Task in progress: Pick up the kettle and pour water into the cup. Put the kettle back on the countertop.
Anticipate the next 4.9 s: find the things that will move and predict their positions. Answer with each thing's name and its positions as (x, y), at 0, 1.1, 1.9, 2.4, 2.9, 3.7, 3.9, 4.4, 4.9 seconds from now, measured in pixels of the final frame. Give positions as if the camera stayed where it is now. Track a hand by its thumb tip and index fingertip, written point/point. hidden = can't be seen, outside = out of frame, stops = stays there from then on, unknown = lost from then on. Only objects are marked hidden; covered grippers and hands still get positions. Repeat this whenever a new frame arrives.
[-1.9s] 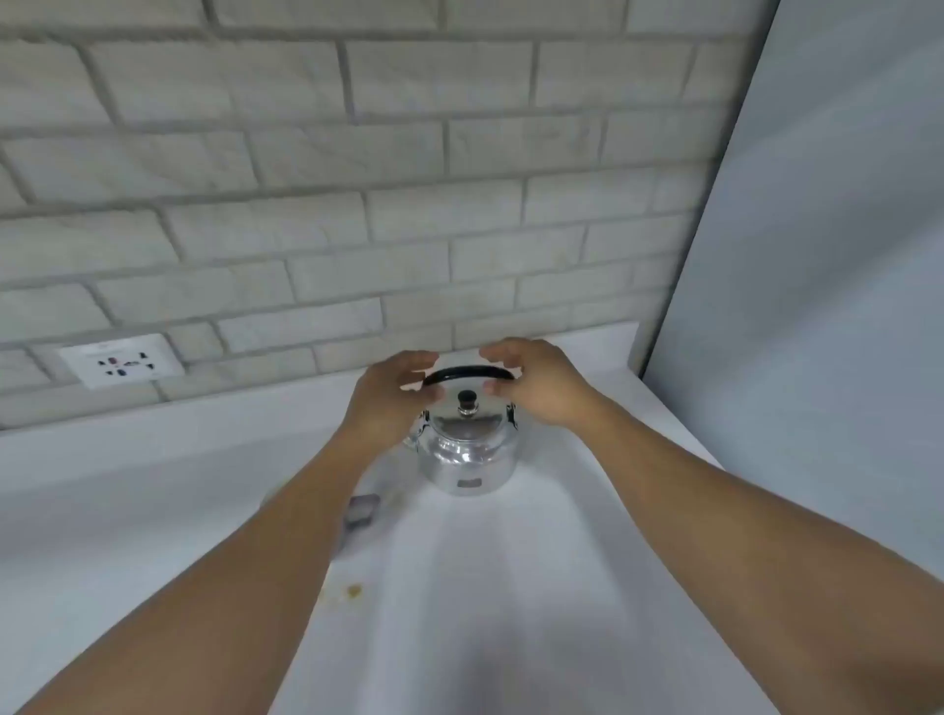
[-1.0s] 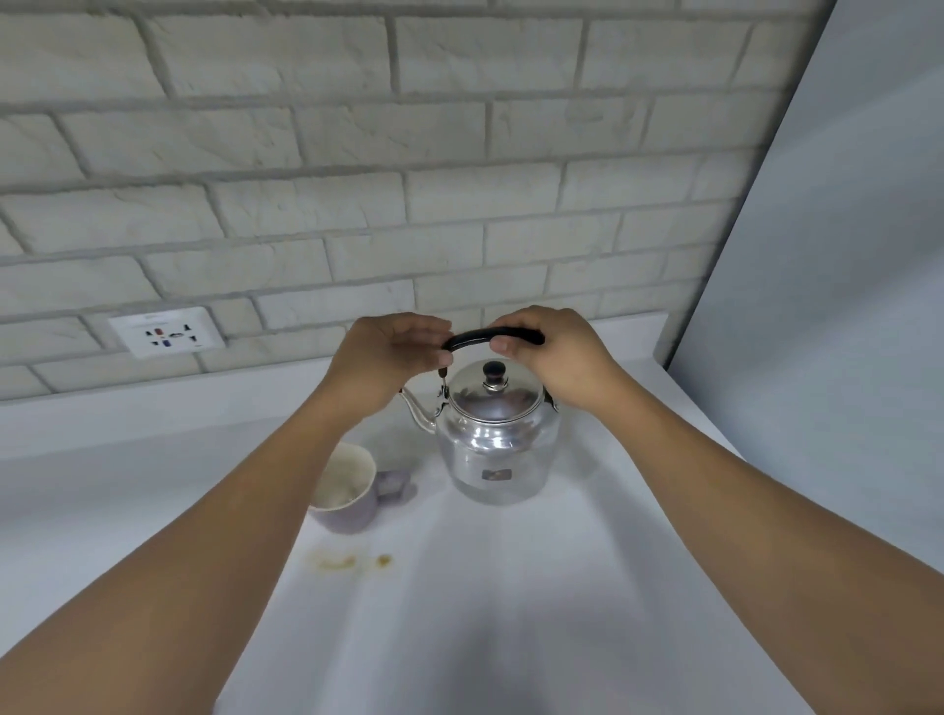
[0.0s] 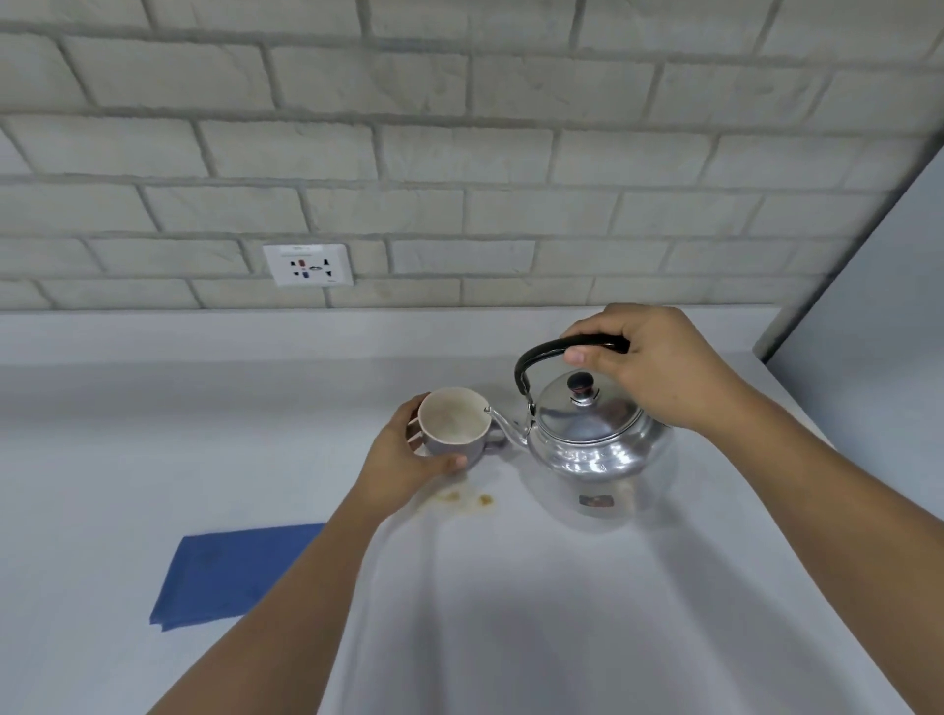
silver kettle with black handle: (592, 442) (604, 407) (617, 402) (618, 397) (613, 392) (588, 427) (588, 431) (616, 395) (592, 396)
left hand: (463, 467)/(436, 402) (463, 456)/(436, 400) (462, 457)/(435, 400) (463, 456)/(436, 399) (463, 456)/(435, 399) (461, 456)/(433, 397) (462, 436)/(425, 369) (582, 322)/(582, 299) (568, 342)/(576, 330)
right hand: (568, 353)/(560, 343) (516, 335)/(512, 328) (517, 333)/(514, 327) (510, 330)/(508, 323) (498, 332)/(501, 327) (555, 337)/(549, 328) (574, 344)/(573, 333) (634, 296)/(638, 290) (619, 330)/(614, 319)

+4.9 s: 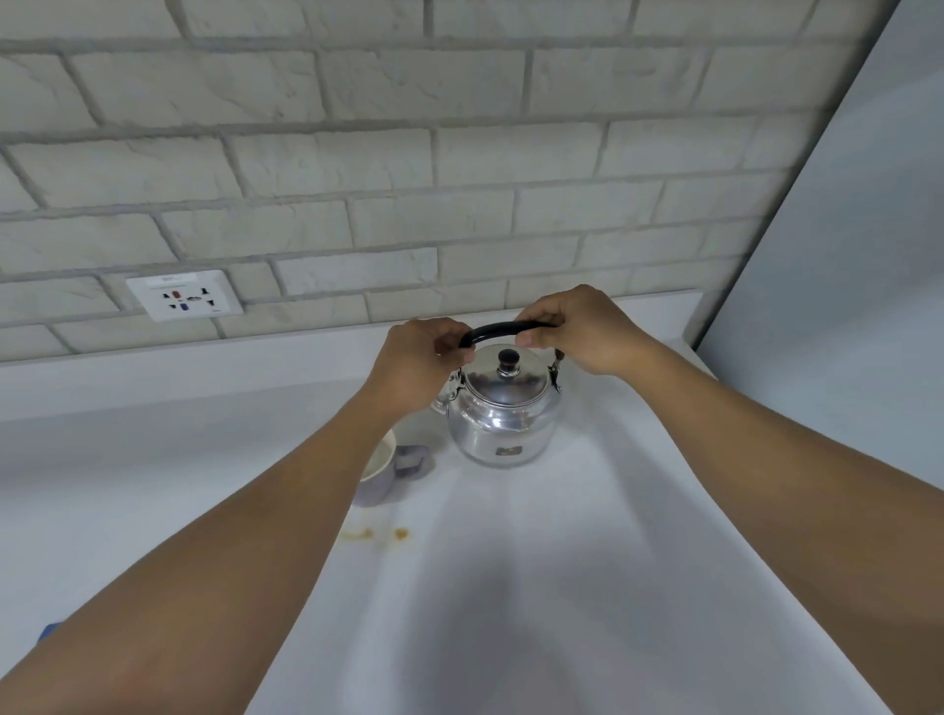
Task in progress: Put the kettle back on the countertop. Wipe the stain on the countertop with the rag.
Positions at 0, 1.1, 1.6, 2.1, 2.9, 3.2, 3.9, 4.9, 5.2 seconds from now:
blue rag: (50, 631) (50, 631) (50, 631) (69, 689) (344, 667) (407, 634) (407, 579) (397, 588) (290, 611)
left hand: (468, 357)/(475, 344) (419, 365)/(421, 348) (88, 614)/(99, 589) (84, 662)/(66, 613) (357, 674)/(340, 654) (322, 636)/(330, 629) (276, 614)/(269, 561) (278, 614)/(271, 555) (244, 619)/(260, 561)
right hand: (517, 341)/(514, 328) (486, 348)/(487, 318) (247, 578)/(240, 563) (199, 627)/(224, 597) (456, 550)/(445, 519) (475, 534)/(463, 509) (413, 580)/(435, 515) (437, 587)/(418, 532) (343, 611)/(320, 549)

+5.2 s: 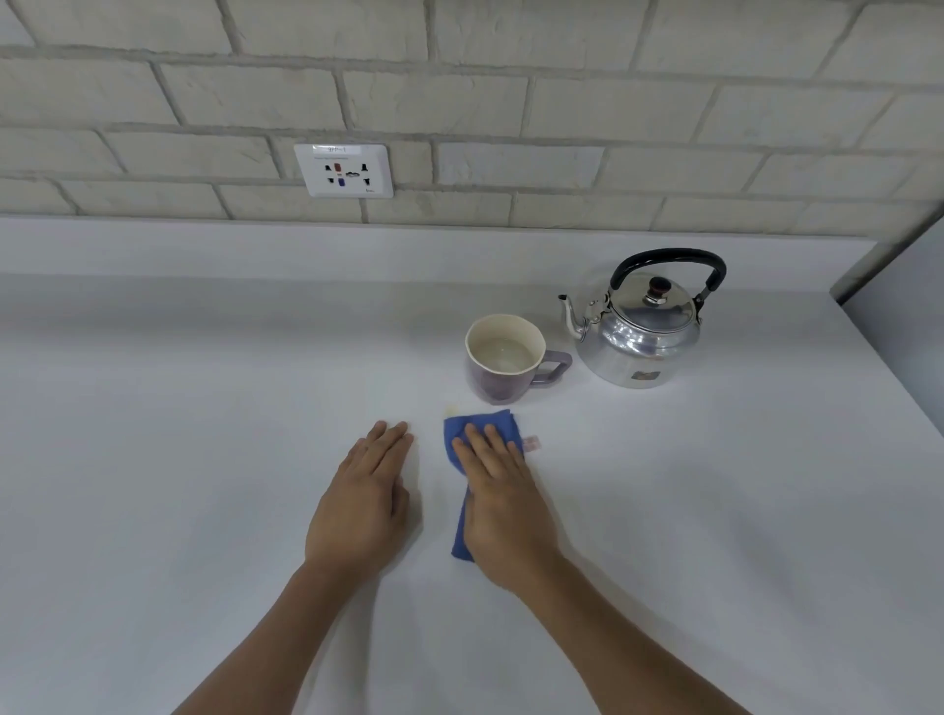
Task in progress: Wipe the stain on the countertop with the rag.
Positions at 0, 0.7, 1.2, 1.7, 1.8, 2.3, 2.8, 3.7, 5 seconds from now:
blue rag: (475, 472) (439, 471) (424, 449) (519, 462) (497, 462) (573, 481) (548, 505) (567, 462) (519, 490)
left hand: (393, 480)/(403, 435) (383, 482)/(393, 435) (374, 488)/(376, 426) (379, 483)/(388, 440) (381, 483)/(387, 441) (380, 483)/(390, 443) (424, 487)/(409, 433) (425, 484)/(408, 431) (472, 477)/(473, 479)
right hand: (480, 490)/(464, 432) (444, 487)/(425, 437) (430, 462)/(413, 407) (527, 472)/(509, 426) (501, 482)/(484, 430) (580, 492)/(564, 442) (557, 515)/(525, 480) (579, 469)/(556, 437) (547, 503)/(555, 491)

